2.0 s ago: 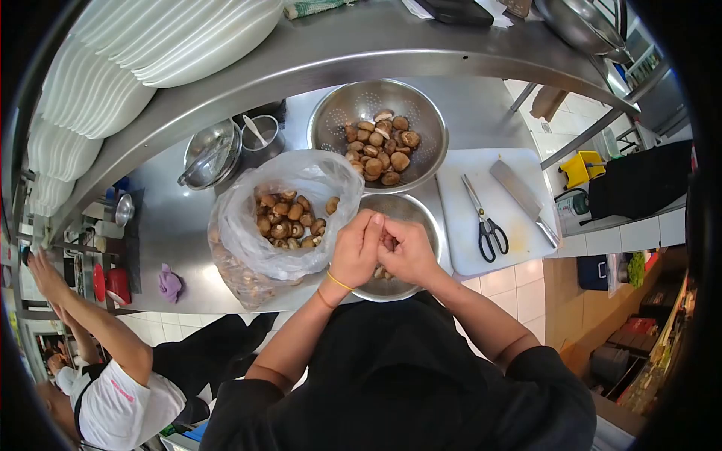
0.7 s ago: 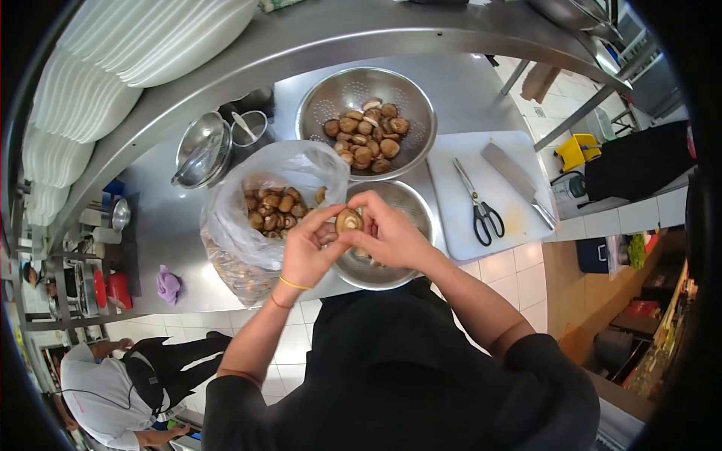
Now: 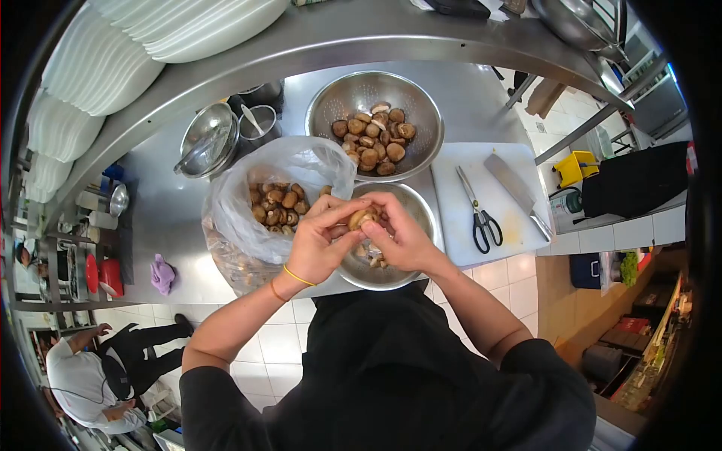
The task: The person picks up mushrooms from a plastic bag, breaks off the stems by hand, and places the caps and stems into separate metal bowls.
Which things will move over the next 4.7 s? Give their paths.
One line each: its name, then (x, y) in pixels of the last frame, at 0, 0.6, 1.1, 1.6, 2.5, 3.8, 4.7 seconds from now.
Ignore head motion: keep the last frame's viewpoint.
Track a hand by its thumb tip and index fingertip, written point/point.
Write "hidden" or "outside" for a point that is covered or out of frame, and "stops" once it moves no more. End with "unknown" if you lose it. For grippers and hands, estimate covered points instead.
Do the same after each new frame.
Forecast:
brown shiitake mushroom: (363, 219) (369, 222) (363, 209) (376, 196) (367, 207) (339, 129) (339, 129)
left hand: (362, 232)/(366, 202) (371, 231)/(359, 215) (357, 212)/(360, 199) (363, 211)/(356, 193) (355, 214)/(350, 204) (303, 193)/(296, 187) (360, 223)/(357, 199)
right hand: (363, 223)/(360, 200) (373, 224)/(367, 211) (364, 221)/(365, 202) (375, 200)/(379, 189) (365, 212)/(367, 201) (391, 224)/(389, 213) (371, 212)/(364, 204)

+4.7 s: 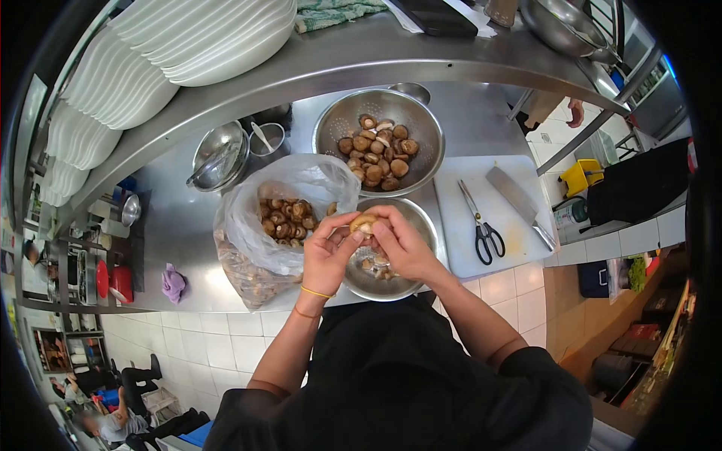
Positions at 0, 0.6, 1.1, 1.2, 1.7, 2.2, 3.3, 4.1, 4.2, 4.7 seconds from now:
brown shiitake mushroom: (363, 223) (362, 230) (361, 226) (361, 229) (363, 221) (386, 204) hidden hidden hidden hidden
brown shiitake mushroom: hidden hidden hidden hidden hidden hidden (369, 230) (374, 218) stops
left hand: (362, 235)/(359, 212) (365, 235)/(354, 221) (358, 229)/(354, 218) (358, 227)/(355, 223) (356, 213)/(354, 209) (387, 207)/(390, 191) (369, 253)/(363, 218) (369, 232)/(362, 219) (369, 230)/(362, 209) (372, 222)/(371, 207)
right hand: (371, 225)/(365, 217) (366, 225)/(366, 230) (373, 222)/(373, 208) (369, 228)/(369, 215) (388, 219)/(386, 215) (414, 213)/(412, 210) (360, 232)/(363, 224) (375, 216)/(380, 206) (371, 218)/(375, 212) (383, 220)/(377, 201)

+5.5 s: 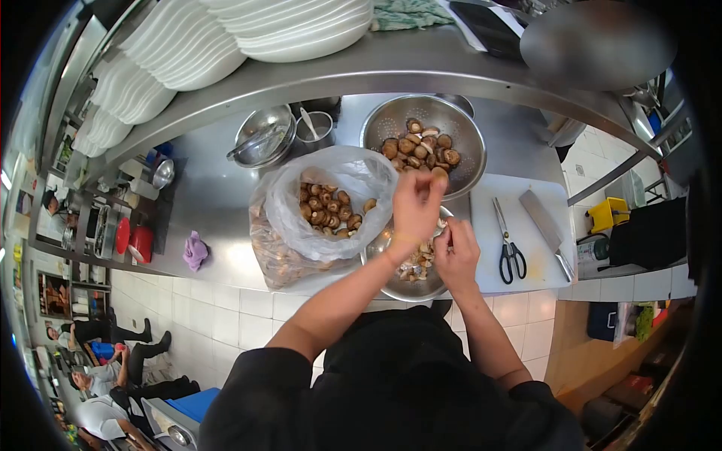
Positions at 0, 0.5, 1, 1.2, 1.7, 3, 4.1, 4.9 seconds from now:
left hand: (440, 180)/(431, 177) (330, 210)/(328, 205) (389, 209)/(396, 211) (407, 223)/(406, 226) (400, 204)/(402, 200) (394, 226)/(407, 229) (395, 229)/(400, 227) (406, 224)/(406, 216)
right hand: (442, 227)/(442, 216) (424, 263)/(429, 263) (401, 240)/(412, 222) (402, 241)/(414, 227) (423, 221)/(422, 212) (397, 249)/(411, 229) (406, 236)/(403, 230) (412, 226)/(411, 216)

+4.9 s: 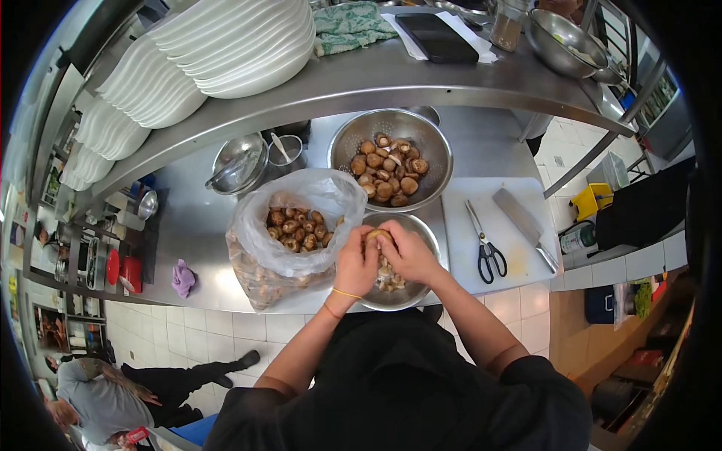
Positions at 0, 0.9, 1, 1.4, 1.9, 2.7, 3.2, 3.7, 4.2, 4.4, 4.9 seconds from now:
brown shiitake mushroom: hidden hidden hidden hidden (373, 245) (375, 239) (372, 242) (370, 233) (373, 234) (374, 195) hidden
left hand: (374, 237)/(373, 228) (298, 217)/(291, 213) (300, 219)/(292, 214) (307, 232)/(293, 214) (375, 256)/(374, 223) (375, 249)/(380, 225) (365, 256)/(374, 227) (360, 245)/(366, 224) (366, 230)/(372, 222) (371, 192)/(368, 179) (319, 234)/(312, 226)
right hand: (379, 237)/(379, 228) (399, 227)/(396, 227) (390, 239)/(386, 241) (382, 255)/(379, 253) (373, 260)/(376, 236) (376, 246)/(377, 233) (373, 248)/(375, 234) (371, 243)/(369, 224) (383, 229)/(378, 221) (401, 227)/(396, 229) (387, 257)/(388, 256)

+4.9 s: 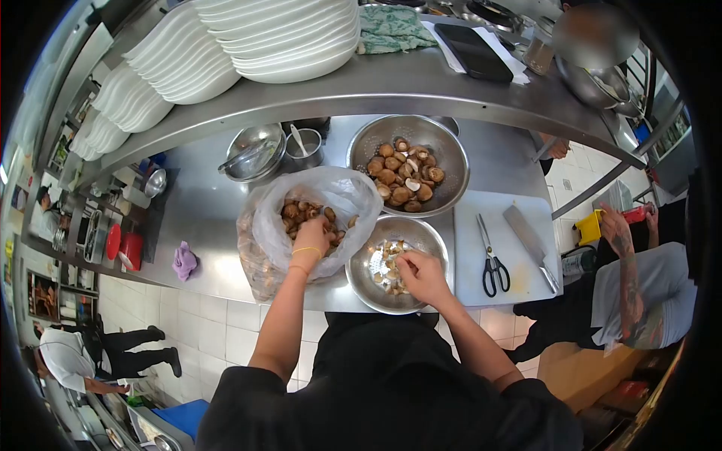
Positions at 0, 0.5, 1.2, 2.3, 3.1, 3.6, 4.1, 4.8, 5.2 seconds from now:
brown shiitake mushroom: (328, 235) (381, 239) (395, 240) (392, 234) (400, 223) (413, 236) (407, 232) (404, 233) (401, 229)
left hand: (330, 231)/(324, 222) (364, 228)/(384, 232) (377, 228)/(388, 236) (382, 237)/(385, 221) (389, 229)/(389, 214) (402, 229)/(398, 227) (394, 229)/(395, 222) (394, 235)/(394, 223) (391, 228)/(392, 220)
right hand: (398, 261)/(398, 260) (379, 249)/(383, 230) (389, 250)/(397, 230) (390, 243)/(391, 229) (401, 232)/(399, 214) (405, 233)/(403, 224) (407, 234)/(409, 212) (399, 238)/(401, 226) (406, 244)/(400, 219)

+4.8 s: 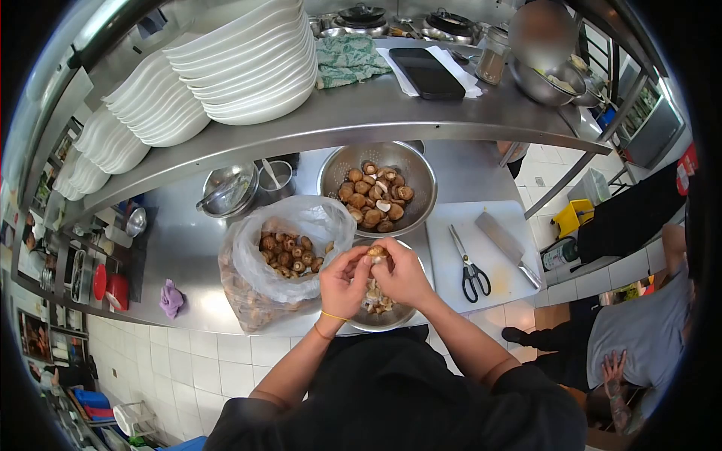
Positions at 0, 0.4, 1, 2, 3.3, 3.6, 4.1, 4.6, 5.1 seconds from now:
brown shiitake mushroom: hidden hidden hidden (363, 274) (383, 264) (386, 263) (380, 263) (391, 276) (405, 281)
left hand: (367, 257)/(366, 245) (364, 250)/(365, 242) (286, 230)/(279, 228) (361, 286)/(359, 259) (379, 280)/(387, 261) (382, 279)/(391, 260) (377, 272)/(380, 251) (383, 285)/(385, 262) (395, 286)/(392, 272)
right hand: (372, 258)/(374, 247) (381, 264)/(372, 240) (387, 282)/(389, 283) (364, 266)/(357, 265) (386, 267)/(379, 260) (387, 268)/(380, 262) (384, 266)/(382, 260) (383, 276)/(387, 274) (392, 285)/(398, 282)

